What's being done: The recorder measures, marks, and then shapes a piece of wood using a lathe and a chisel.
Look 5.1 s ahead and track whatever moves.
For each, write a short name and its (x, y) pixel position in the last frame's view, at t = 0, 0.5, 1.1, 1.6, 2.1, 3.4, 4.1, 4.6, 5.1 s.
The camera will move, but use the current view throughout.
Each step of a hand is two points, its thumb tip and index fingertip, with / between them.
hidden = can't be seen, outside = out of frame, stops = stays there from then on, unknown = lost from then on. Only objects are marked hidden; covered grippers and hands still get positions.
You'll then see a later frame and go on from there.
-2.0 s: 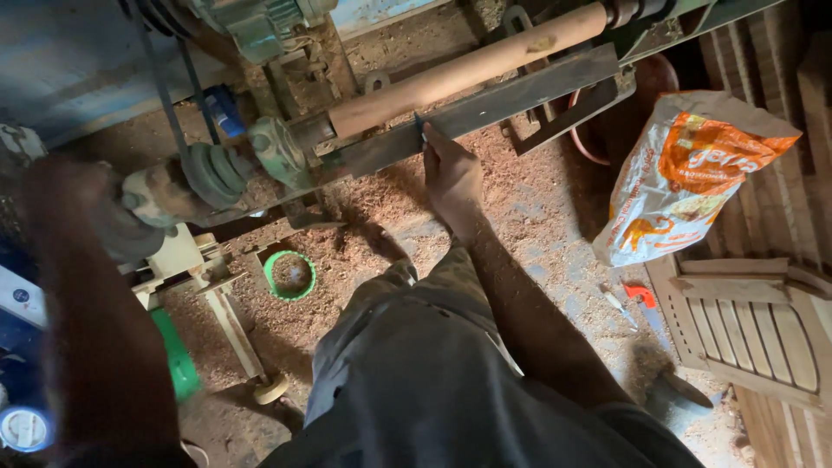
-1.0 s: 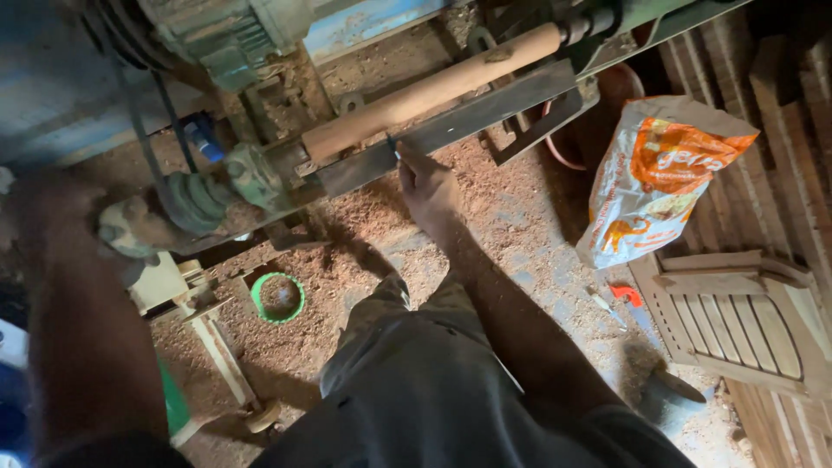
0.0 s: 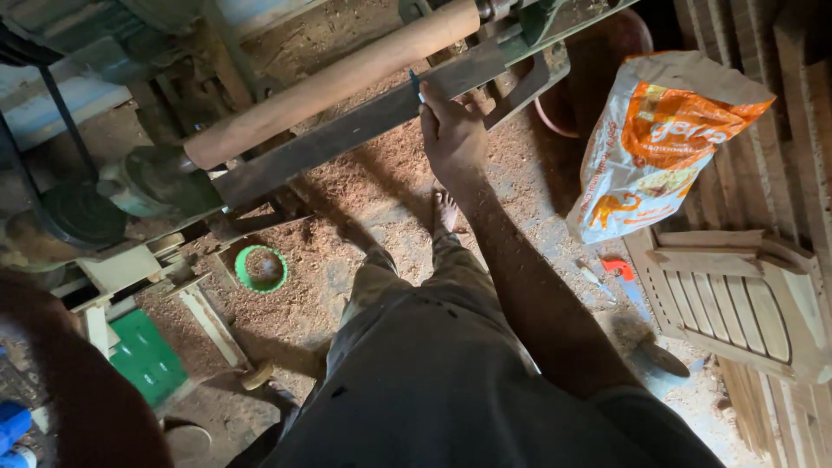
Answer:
blue and white pen: (417, 88) (425, 93) (420, 82) (360, 198) (157, 405) outside stops
dark-handled turning chisel: hidden hidden hidden hidden hidden outside outside (227, 274) (332, 258)
left hand: (32, 292)/outside (94, 278)/(28, 270) (55, 261)/(36, 230) (252, 297)/(238, 267) (90, 442)/(120, 414) outside outside (27, 370)/outside (163, 304)/(30, 297)
right hand: (426, 104)/(426, 85) (433, 107)/(431, 90) (427, 96)/(426, 77) (377, 213)/(366, 201) (189, 381)/(183, 371) (132, 385)/(136, 369) (108, 387)/(109, 367) (258, 338)/(221, 290) (363, 330)/(332, 279)

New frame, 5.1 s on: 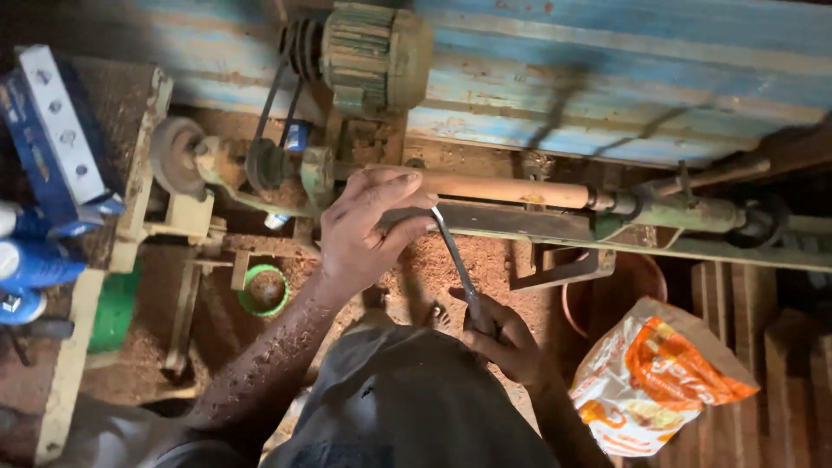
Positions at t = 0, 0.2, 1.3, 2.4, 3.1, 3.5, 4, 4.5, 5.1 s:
dark-handled turning chisel: (465, 278) (481, 300) (418, 287) outside (118, 292) (360, 281) (515, 310) (548, 264) (549, 257)
left hand: (435, 224)/(421, 176) (368, 81)/(367, 65) (293, 169)/(298, 175) outside outside/(15, 263) (293, 252)/(293, 226) (511, 272)/(506, 238) (550, 238)/(555, 241) (544, 226)/(557, 236)
right hand: (468, 337)/(456, 293) (471, 344)/(481, 309) (414, 304)/(399, 293) outside (180, 318)/(178, 297) (402, 329)/(391, 305) (520, 370)/(532, 346) (556, 303)/(565, 278) (560, 286)/(562, 266)

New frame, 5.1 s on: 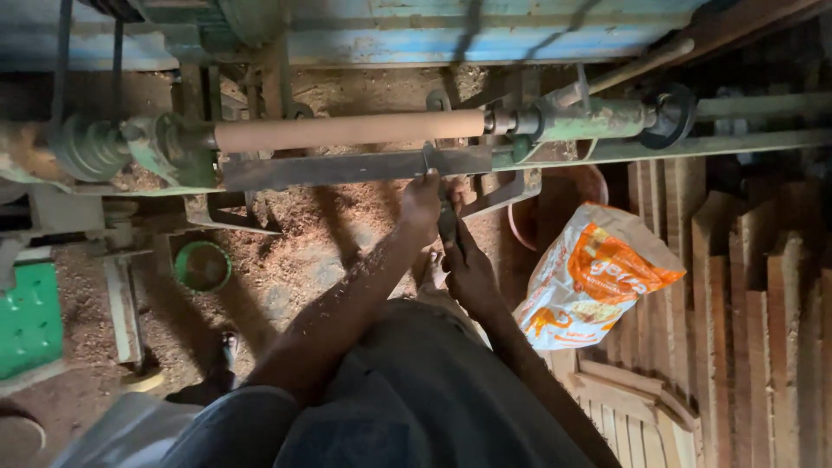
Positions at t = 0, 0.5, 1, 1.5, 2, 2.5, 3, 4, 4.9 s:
dark-handled turning chisel: (442, 205) (436, 205) (459, 204) (436, 204) (433, 227) (447, 226) (445, 201) (465, 200) (440, 199)
right hand: (447, 240)/(453, 215) (432, 237)/(442, 213) (470, 231)/(466, 203) (432, 235)/(441, 215) (671, 96)/(691, 70) (556, 206)/(554, 199) (449, 230)/(442, 232) (477, 218)/(469, 226) (446, 229)/(438, 228)

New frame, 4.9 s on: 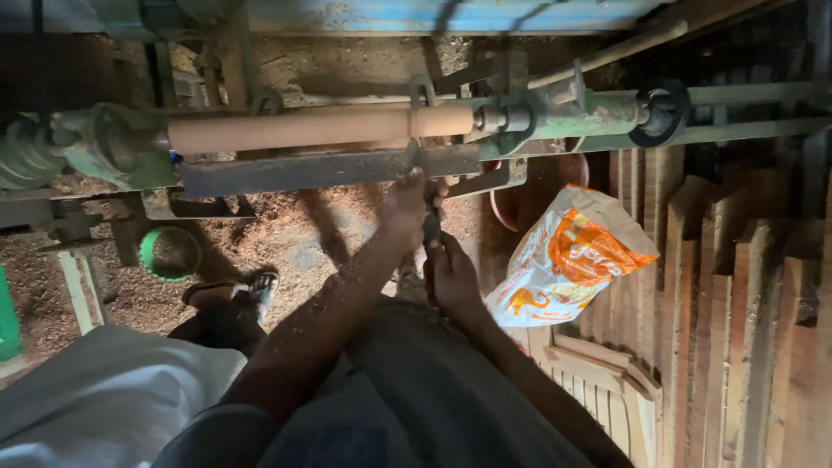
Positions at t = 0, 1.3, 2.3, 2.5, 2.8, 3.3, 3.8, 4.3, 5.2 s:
dark-handled turning chisel: (428, 208) (444, 205) (437, 203) (433, 204) (422, 210) (433, 206) (454, 196) (451, 195) (421, 208)
left hand: (410, 168)/(432, 180) (422, 167)/(438, 177) (418, 166)/(436, 181) (416, 164)/(437, 184) (415, 169)/(428, 183) (424, 166)/(435, 179) (429, 162)/(441, 170) (426, 160)/(444, 172) (413, 169)/(426, 183)
right hand: (435, 243)/(425, 239) (454, 225)/(452, 236) (444, 227)/(440, 232) (438, 233)/(434, 236) (415, 245)/(415, 238) (436, 228)/(434, 232) (464, 215)/(457, 211) (460, 219)/(459, 227) (418, 235)/(415, 237)

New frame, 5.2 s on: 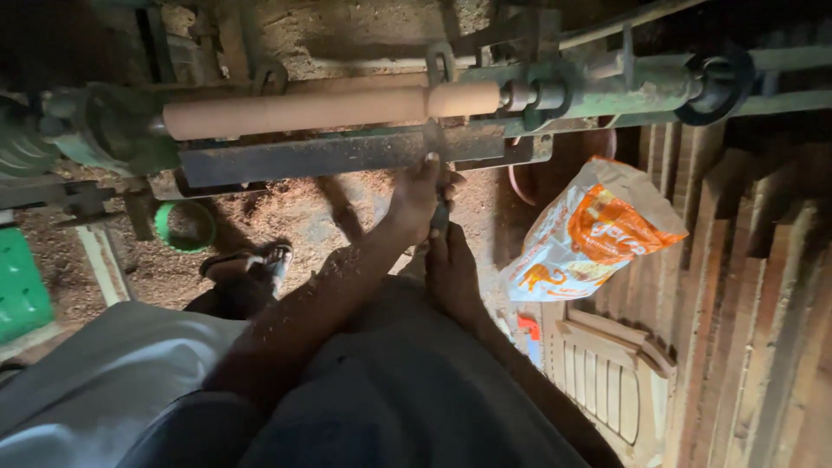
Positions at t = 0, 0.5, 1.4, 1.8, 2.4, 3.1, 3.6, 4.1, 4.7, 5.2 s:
dark-handled turning chisel: (439, 200) (448, 193) (474, 184) (460, 189) (431, 198) (459, 182) (481, 176) (479, 176) (469, 180) (447, 186)
left hand: (432, 156)/(446, 171) (442, 153)/(456, 168) (447, 146)/(461, 153) (441, 148)/(460, 167) (438, 156)/(447, 170) (446, 141)/(474, 163) (451, 144)/(464, 150) (448, 144)/(465, 148) (442, 144)/(458, 157) (437, 145)/(455, 160)
right hand: (437, 231)/(433, 231) (447, 227)/(445, 231) (484, 210)/(473, 208) (467, 219)/(466, 242) (421, 235)/(417, 236) (466, 220)/(463, 219) (497, 202)/(490, 161) (490, 202)/(485, 161) (477, 205)/(476, 224) (448, 219)/(443, 224)

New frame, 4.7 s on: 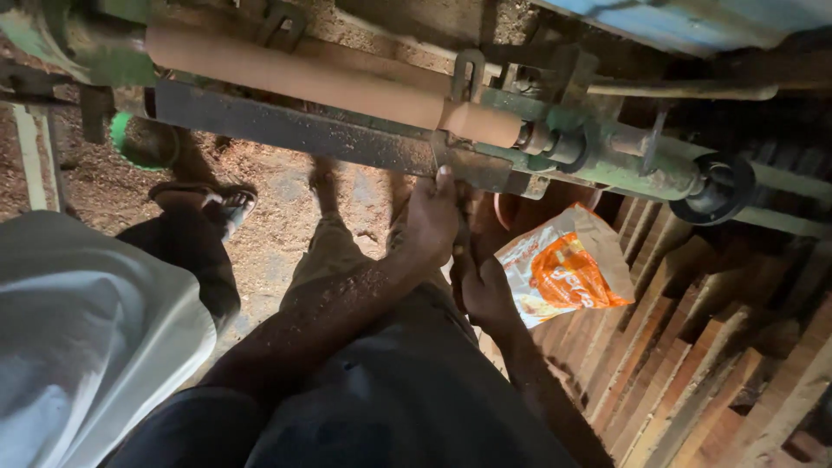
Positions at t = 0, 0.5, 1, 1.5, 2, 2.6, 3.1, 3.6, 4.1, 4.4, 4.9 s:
dark-handled turning chisel: (458, 214) (434, 214) (425, 210) (456, 215) (458, 217) (433, 214) (424, 212) (453, 214) (442, 220) (426, 214) (439, 220)
left hand: (443, 170)/(454, 187) (437, 169)/(451, 189) (433, 170)/(442, 190) (448, 166)/(469, 206) (442, 172)/(457, 186) (437, 166)/(456, 201) (438, 169)/(442, 191) (445, 167)/(466, 205) (436, 168)/(459, 210) (432, 168)/(449, 200) (441, 171)/(456, 201)
right hand: (458, 243)/(451, 260) (425, 248)/(418, 250) (403, 240)/(399, 238) (456, 240)/(447, 244) (460, 243)/(452, 243) (416, 254)/(415, 241) (384, 246)/(408, 232) (456, 240)/(449, 239) (435, 251)/(433, 242) (406, 250)/(404, 245) (431, 249)/(428, 244)

